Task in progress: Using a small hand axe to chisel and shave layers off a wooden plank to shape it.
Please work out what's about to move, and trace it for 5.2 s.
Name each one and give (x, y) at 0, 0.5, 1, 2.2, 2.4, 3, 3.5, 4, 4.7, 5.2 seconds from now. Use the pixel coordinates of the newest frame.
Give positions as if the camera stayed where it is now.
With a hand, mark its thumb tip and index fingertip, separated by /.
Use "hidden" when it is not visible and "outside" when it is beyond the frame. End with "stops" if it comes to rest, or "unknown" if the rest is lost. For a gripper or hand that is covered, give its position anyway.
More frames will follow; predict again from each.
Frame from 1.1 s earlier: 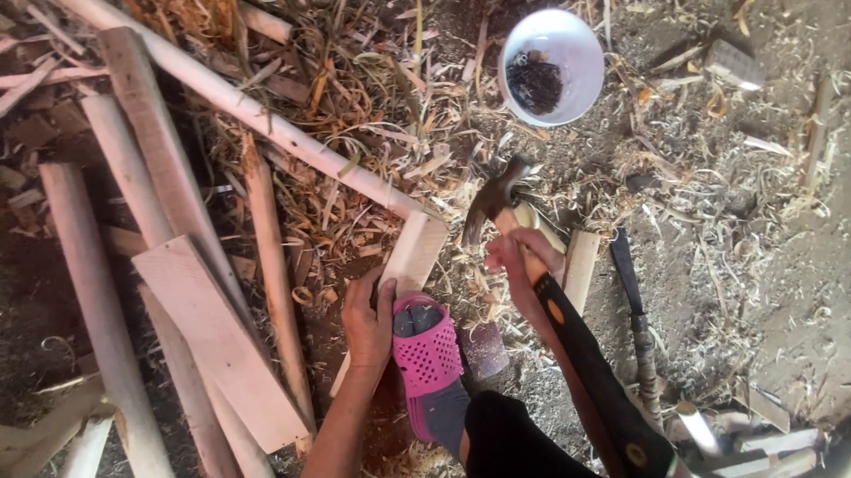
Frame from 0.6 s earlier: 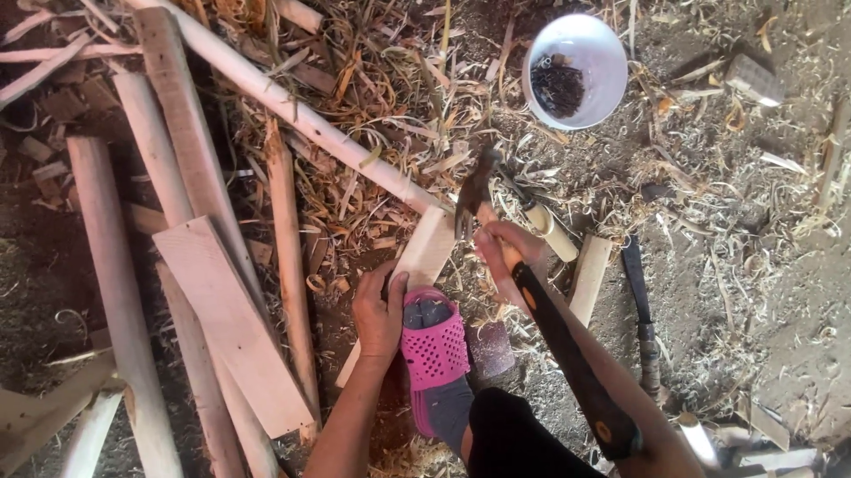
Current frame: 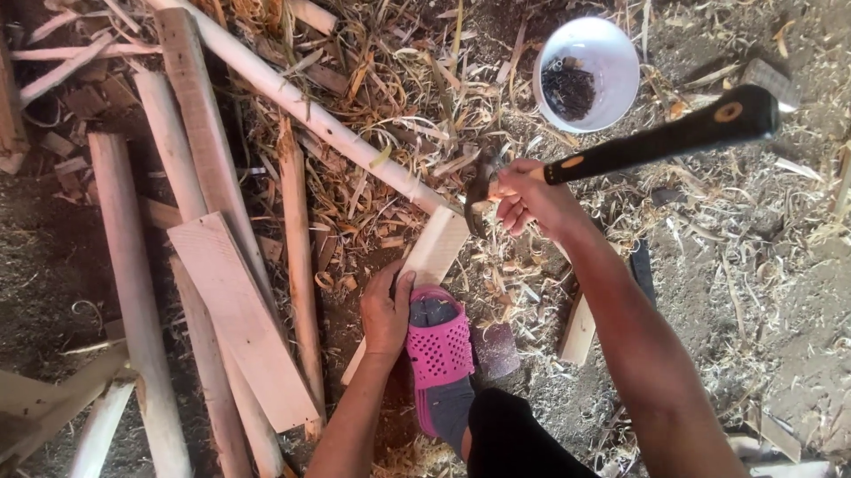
claw hammer with black handle: (605, 157) (600, 145) (595, 140) (562, 220) (554, 243) (518, 207) (557, 204) (630, 262) (654, 303) (644, 297)
left hand: (410, 276)/(406, 265) (411, 276)/(406, 264) (463, 251)/(428, 214) (458, 240)/(414, 199) (454, 237)/(413, 197) (461, 237)/(414, 198) (435, 257)/(433, 230) (484, 296)/(492, 308) (591, 155)/(573, 132) (410, 281)/(398, 270)
right hand: (497, 171)/(499, 190) (497, 180)/(496, 185) (689, 48)/(670, 79) (669, 228)/(620, 253) (668, 308)/(617, 293) (643, 232)/(577, 218) (785, 192)/(682, 190) outside/(765, 265) (723, 309)/(691, 308) (683, 283)/(670, 297)

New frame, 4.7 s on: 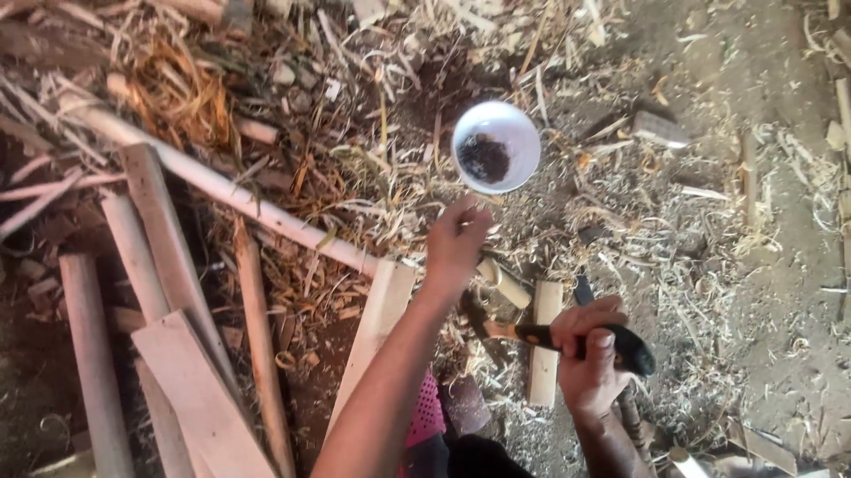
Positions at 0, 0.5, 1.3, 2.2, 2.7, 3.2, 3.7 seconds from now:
claw hammer with black handle: (545, 337) (541, 333) (562, 361) stops
short flat wooden plank: (371, 345) (369, 349) (307, 398) (325, 404) (332, 409) (318, 414) (323, 409)
left hand: (484, 219)/(474, 201) (363, 348)/(353, 340) (292, 380)/(318, 367) (309, 392)/(341, 370) (320, 396)/(348, 374) (312, 404)/(334, 380) (324, 400)/(338, 376)
right hand: (599, 334)/(582, 337) (574, 316)/(567, 330) (506, 379)/(507, 387) (447, 365)/(434, 344) (407, 298)/(393, 281) (413, 315)/(407, 302) (433, 341)/(432, 304)

